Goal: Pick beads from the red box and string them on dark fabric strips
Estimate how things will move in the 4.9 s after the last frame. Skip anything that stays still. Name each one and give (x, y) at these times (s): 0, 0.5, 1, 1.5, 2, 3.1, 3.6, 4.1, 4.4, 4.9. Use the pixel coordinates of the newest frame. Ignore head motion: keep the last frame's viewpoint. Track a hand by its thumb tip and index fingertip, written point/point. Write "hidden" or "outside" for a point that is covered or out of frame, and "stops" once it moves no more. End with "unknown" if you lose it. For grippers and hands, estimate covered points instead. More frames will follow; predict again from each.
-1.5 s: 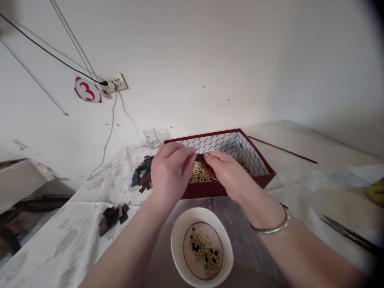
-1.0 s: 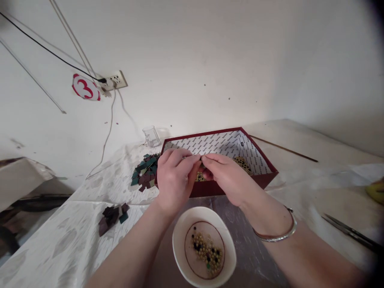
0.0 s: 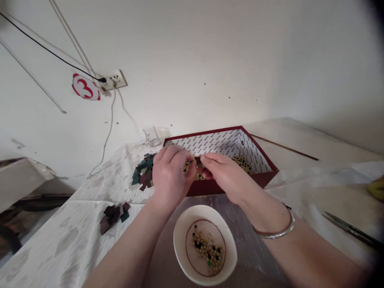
left hand: (191, 160)/(193, 161) (194, 190)/(198, 194) (189, 172)/(190, 177) (190, 183)/(187, 180) (184, 152)/(184, 154) (191, 160)/(192, 161) (186, 159)/(189, 159) (192, 187)/(197, 190) (186, 171)/(186, 173) (190, 179)/(189, 175)
right hand: (201, 157)/(202, 170) (207, 152)/(207, 161) (206, 153)/(206, 163) (204, 154)/(204, 164) (204, 154)/(203, 163) (200, 157)/(202, 170) (200, 157)/(202, 170) (205, 154)/(205, 164) stops

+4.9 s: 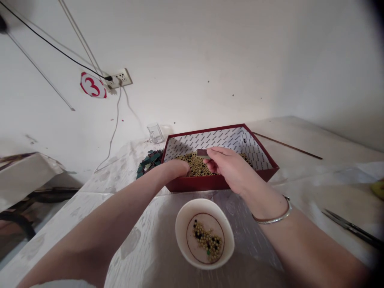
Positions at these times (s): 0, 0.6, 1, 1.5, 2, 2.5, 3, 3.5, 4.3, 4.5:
dark brown strip: (202, 152) (202, 153) (203, 154) (201, 155) (199, 157) (207, 147) (208, 147) (208, 148) (206, 154) (204, 155)
left hand: (192, 174)/(190, 171) (190, 165)/(187, 166) (199, 154)/(200, 151) (196, 156)/(197, 157) (192, 158)/(194, 159) (191, 173)/(195, 175) (192, 163)/(193, 166) (192, 170)/(189, 168) (201, 160)/(204, 154) (200, 158)/(202, 155)
right hand: (205, 150)/(205, 158) (206, 150)/(204, 158) (204, 152)/(205, 163) (201, 153)/(202, 163) (201, 154)/(201, 165) (211, 146)/(210, 153) (212, 145)/(211, 151) (211, 145)/(210, 152) (206, 151)/(207, 161) (205, 153)/(207, 163)

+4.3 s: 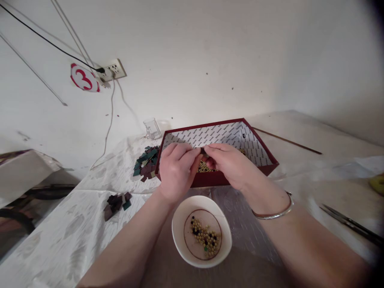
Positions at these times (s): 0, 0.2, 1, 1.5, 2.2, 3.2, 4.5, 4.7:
left hand: (198, 157)/(201, 151) (197, 155)/(199, 151) (193, 155)/(195, 157) (194, 156)/(196, 158) (194, 181)/(198, 185) (189, 168)/(186, 169) (191, 154)/(193, 155) (191, 156)/(193, 156)

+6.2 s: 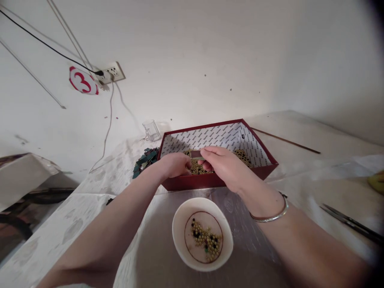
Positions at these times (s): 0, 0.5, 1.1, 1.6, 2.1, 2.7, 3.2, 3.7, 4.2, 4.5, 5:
left hand: (189, 175)/(187, 174) (191, 173)/(188, 170) (191, 170)/(188, 168) (195, 153)/(195, 153) (194, 157)/(199, 147) (193, 158)/(198, 149) (189, 156)/(191, 156) (189, 157)/(187, 160) (192, 157)/(193, 159) (189, 156)/(188, 156) (192, 158)/(193, 158)
right hand: (199, 151)/(199, 161) (199, 152)/(198, 162) (200, 151)/(198, 161) (199, 153)/(201, 164) (199, 150)/(199, 161) (197, 154)/(198, 167) (196, 155)/(197, 168) (193, 157)/(195, 169) (196, 153)/(196, 165) stops

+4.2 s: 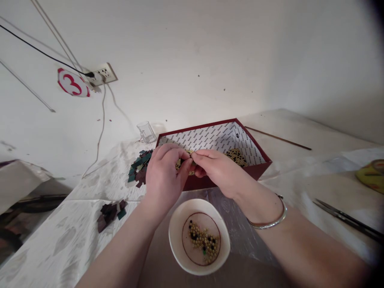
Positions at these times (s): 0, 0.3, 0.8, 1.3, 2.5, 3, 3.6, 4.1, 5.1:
dark brown strip: (192, 158) (190, 159) (193, 157) (188, 159) (192, 159) (192, 160) (189, 159) (192, 158) (195, 149)
left hand: (187, 159)/(189, 160) (185, 158)/(184, 158) (188, 160)/(189, 160) (182, 156)/(182, 158) (188, 159)/(187, 159) (188, 158)/(186, 160) (186, 157)/(183, 159) (187, 159)/(185, 161) (173, 155)/(172, 157)
right hand: (192, 155)/(192, 167) (192, 155)/(192, 166) (191, 155)/(192, 166) (192, 155)/(192, 167) (192, 155)/(193, 167) (192, 157)/(192, 168) (192, 155)/(193, 167) (191, 155)/(193, 167) (198, 146)/(198, 156)

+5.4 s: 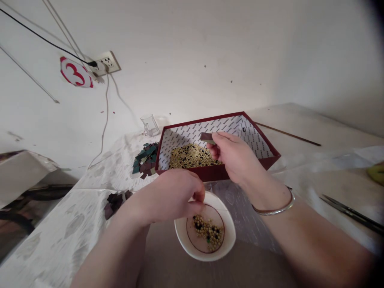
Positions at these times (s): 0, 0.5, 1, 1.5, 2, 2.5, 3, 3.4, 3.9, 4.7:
dark brown strip: (206, 137) (207, 137) (207, 138) (203, 145) (199, 149) (197, 151) (200, 150) stops
left hand: (199, 202)/(201, 207) (187, 157)/(186, 158) unknown
right hand: (211, 134)/(209, 141) (211, 135)/(209, 142) (213, 136)/(211, 144) (204, 143)/(206, 152) (201, 145)/(201, 157) (200, 147)/(201, 159) (201, 147)/(204, 159) (201, 147)/(205, 158) (201, 145)/(201, 157) (201, 144)/(201, 156)

